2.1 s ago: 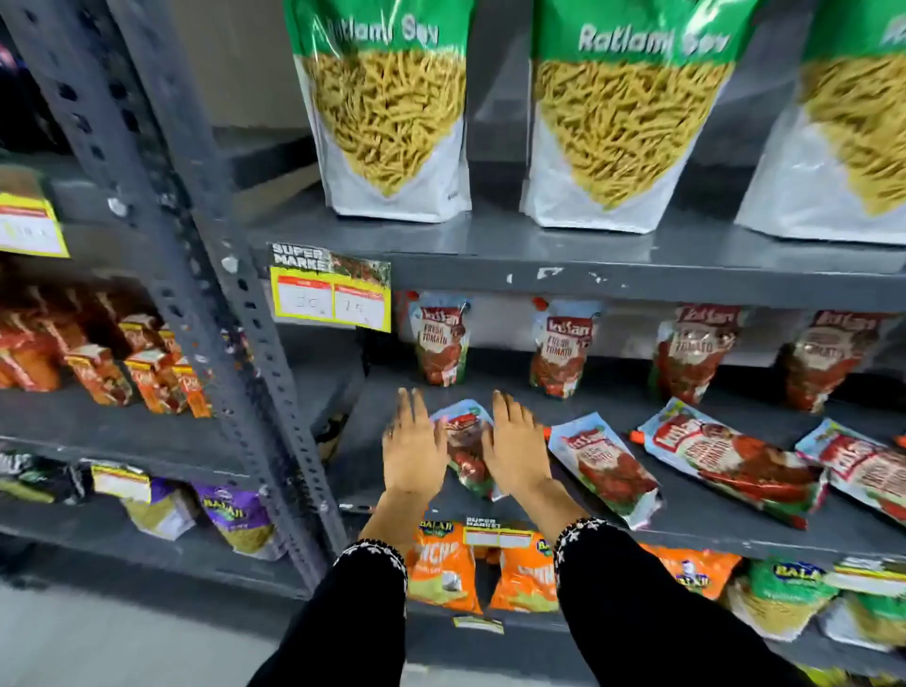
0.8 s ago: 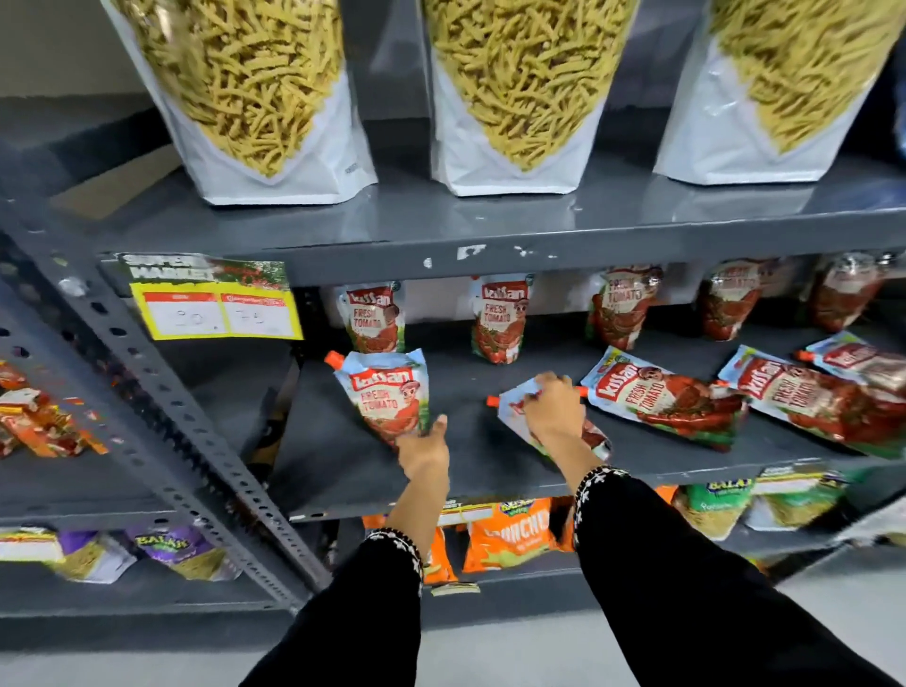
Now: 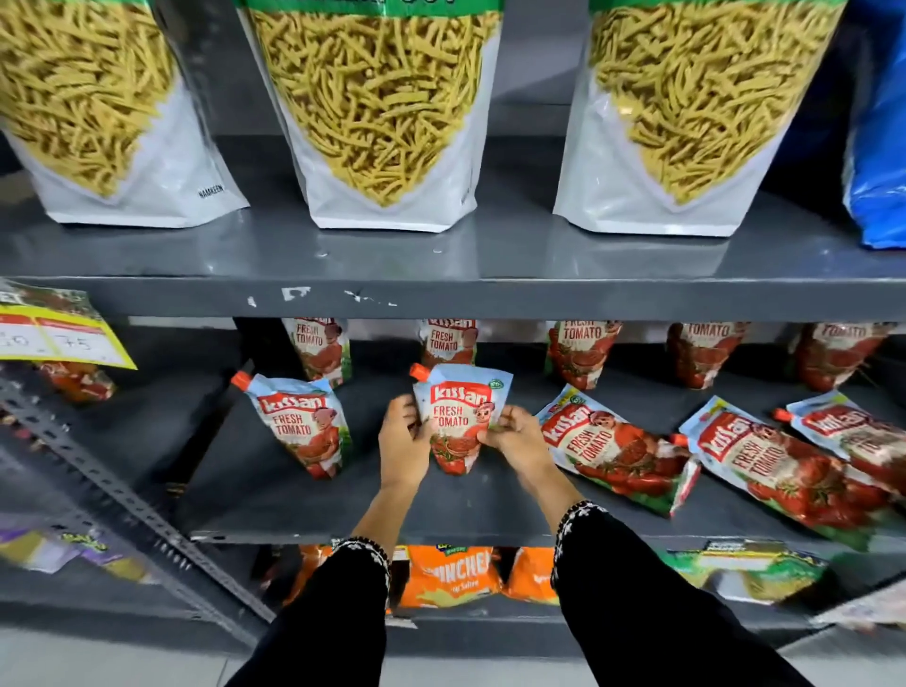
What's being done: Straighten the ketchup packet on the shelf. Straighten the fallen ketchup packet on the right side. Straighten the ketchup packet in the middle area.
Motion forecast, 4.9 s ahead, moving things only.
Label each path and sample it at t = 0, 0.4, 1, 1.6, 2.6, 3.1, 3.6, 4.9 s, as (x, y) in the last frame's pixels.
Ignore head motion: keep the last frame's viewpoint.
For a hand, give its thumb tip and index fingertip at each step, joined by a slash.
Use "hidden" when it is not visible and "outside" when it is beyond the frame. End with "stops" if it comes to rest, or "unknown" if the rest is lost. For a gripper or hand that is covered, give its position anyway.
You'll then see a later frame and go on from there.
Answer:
large Kissan ketchup pouch: (616, 452) (596, 447) (594, 440) (612, 404) (636, 410) stops
large Kissan ketchup pouch: (781, 469) (781, 469) (781, 469) (781, 469) (794, 403) (827, 410) (880, 414) (880, 414)
large Kissan ketchup pouch: (859, 436) (859, 436) (859, 436) (859, 436) (859, 436) (842, 459) (842, 459) outside
left hand: (429, 422)/(417, 404) (443, 440)/(434, 460) (561, 438)/(544, 449) (581, 422)/(553, 426) (729, 392)/(742, 390) (769, 435)/(758, 451) (856, 472)/(838, 472) outside/(847, 444)
right hand: (478, 443)/(487, 423) (557, 421)/(550, 404) (654, 439)/(656, 442) (661, 440)/(652, 417) (820, 438)/(811, 417) (872, 419)/(851, 405) outside outside

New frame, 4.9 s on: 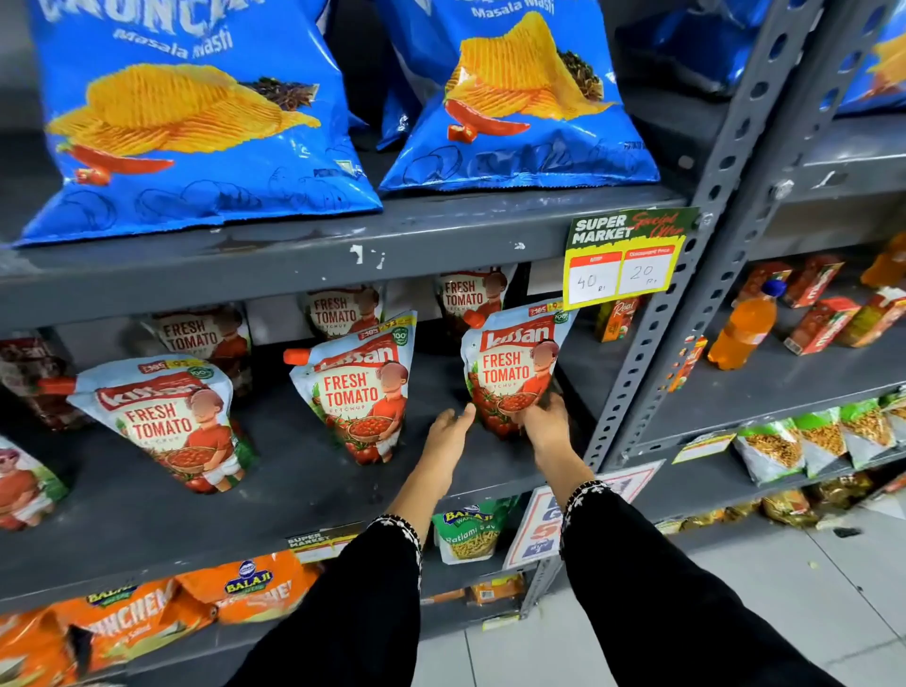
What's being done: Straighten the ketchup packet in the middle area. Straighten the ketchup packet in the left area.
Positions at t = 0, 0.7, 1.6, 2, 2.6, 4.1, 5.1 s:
large Kissan ketchup pouch: (167, 422) (167, 422) (167, 422) (183, 420) (155, 432) (231, 419) (231, 419)
large Kissan ketchup pouch: (358, 391) (342, 403) (350, 401) (371, 394) (372, 402) stops
left hand: (473, 404)/(454, 410) (307, 397)/(322, 408) (300, 389)/(323, 407) (249, 427)/(271, 447) (109, 428)/(156, 442) outside outside
right hand: (518, 417)/(535, 395) (384, 427)/(410, 382) (365, 420)/(381, 403) (375, 452)/(397, 451) (185, 414)/(212, 415) (43, 467)/(77, 472) (4, 489)/(36, 500)

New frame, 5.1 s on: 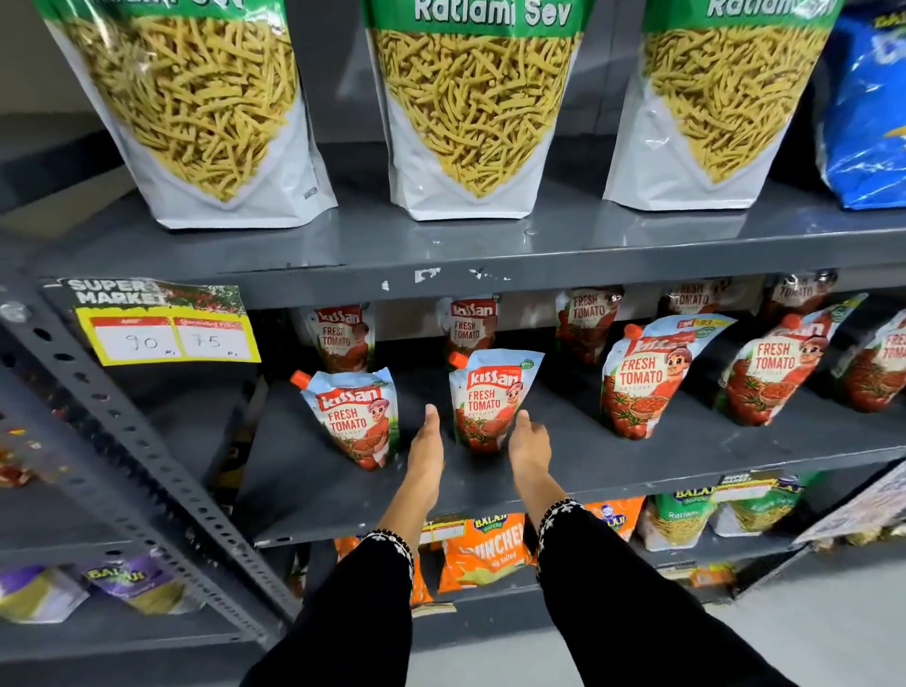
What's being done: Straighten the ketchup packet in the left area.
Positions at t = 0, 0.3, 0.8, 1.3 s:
small Kissan ketchup pouch: (357, 416) (361, 419) (353, 423) (330, 427)
left hand: (431, 402)/(433, 421) (350, 443)/(367, 464) (283, 416)/(317, 423) (260, 418)/(298, 427)
right hand: (525, 414)/(517, 428) (455, 433)/(443, 448) (383, 414)/(368, 425) (349, 415)/(341, 425)

